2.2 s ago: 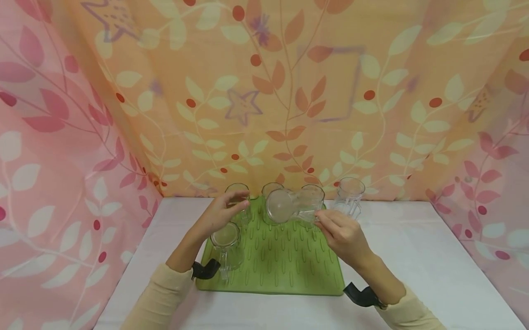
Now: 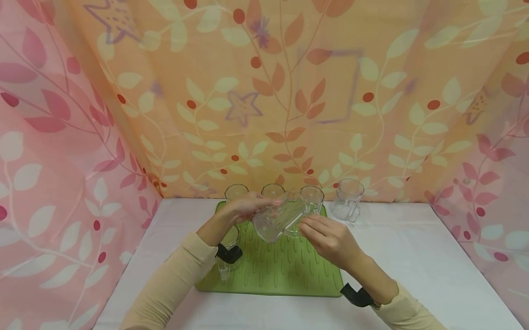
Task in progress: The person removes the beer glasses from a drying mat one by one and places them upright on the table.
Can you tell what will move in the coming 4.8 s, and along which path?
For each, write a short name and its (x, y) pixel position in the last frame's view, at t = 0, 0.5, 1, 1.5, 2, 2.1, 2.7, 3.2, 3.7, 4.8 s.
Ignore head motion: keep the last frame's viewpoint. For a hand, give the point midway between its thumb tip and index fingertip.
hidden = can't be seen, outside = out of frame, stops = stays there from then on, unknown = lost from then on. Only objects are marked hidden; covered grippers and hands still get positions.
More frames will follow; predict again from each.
left hand: (279, 208) (277, 206) (275, 206) (272, 207) (271, 207) (271, 207) (270, 210) (271, 215) (270, 221) (272, 226)
right hand: (299, 230) (298, 230) (300, 228) (301, 224) (306, 216) (307, 215) (313, 211) (310, 214) (307, 215) (307, 219)

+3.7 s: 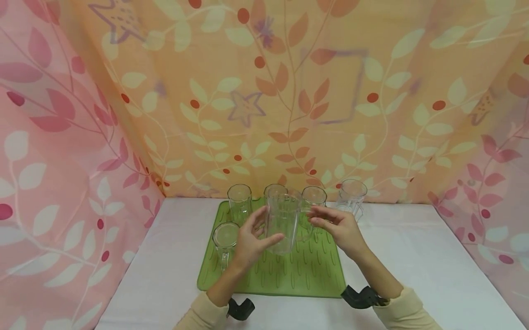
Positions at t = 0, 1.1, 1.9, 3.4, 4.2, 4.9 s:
clear glass beer mug: (283, 223) (284, 226) (287, 227) (290, 223) (303, 209) (334, 183)
left hand: (273, 221) (275, 227) (277, 227) (277, 227) (268, 224) (238, 222)
right hand: (310, 216) (310, 219) (313, 220) (318, 218) (332, 208) (362, 188)

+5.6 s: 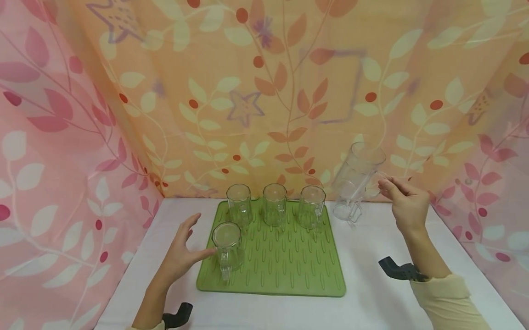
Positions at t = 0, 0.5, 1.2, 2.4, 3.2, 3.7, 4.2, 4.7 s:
clear glass beer mug: (357, 172) (371, 169) (392, 170) (385, 190) (375, 198) stops
left hand: (205, 233) (203, 242) (209, 256) (210, 270) (207, 273) stops
right hand: (383, 178) (399, 175) (415, 176) (405, 198) (392, 204) (390, 206) (386, 208) (390, 211)

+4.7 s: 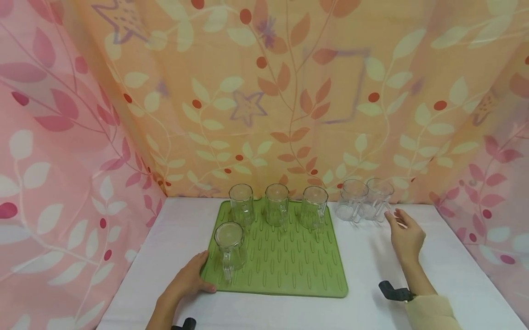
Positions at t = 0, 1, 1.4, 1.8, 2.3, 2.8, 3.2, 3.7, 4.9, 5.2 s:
clear glass beer mug: (231, 246) (231, 246) (231, 246) (231, 246) (231, 246) (231, 246) (231, 244) (233, 241) (244, 241) (245, 240)
right hand: (392, 212) (298, 236) (262, 250) (239, 266) (224, 273) (217, 273) (217, 274) (232, 266) (259, 248) (262, 245)

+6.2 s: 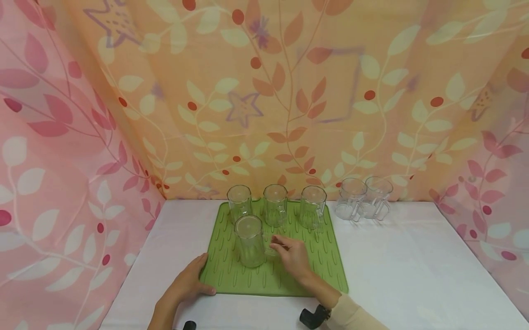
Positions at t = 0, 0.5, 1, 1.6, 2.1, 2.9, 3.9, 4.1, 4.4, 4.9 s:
clear glass beer mug: (250, 241) (257, 241) (264, 241) (275, 231) (289, 220) (299, 217) (304, 216) (305, 215) stops
right hand: (268, 242) (275, 242) (283, 240) (296, 232) (313, 224) (322, 222) (328, 220) stops

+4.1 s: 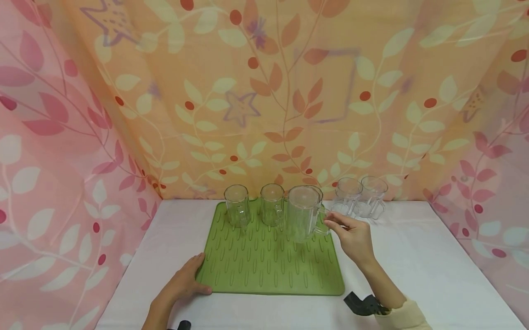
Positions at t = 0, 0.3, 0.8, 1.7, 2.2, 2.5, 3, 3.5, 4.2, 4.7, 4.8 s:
clear glass beer mug: (302, 214) (303, 213) (304, 211) (299, 207) (293, 209) (291, 212) (289, 216) (286, 219) (283, 221) stops
left hand: (205, 275) (205, 275) (210, 263) (244, 235) (252, 217) (255, 211) (264, 208) (274, 210) (276, 215) stops
right hand: (326, 219) (327, 218) (328, 219) (322, 220) (320, 223) (318, 225) (312, 232) (308, 235) stops

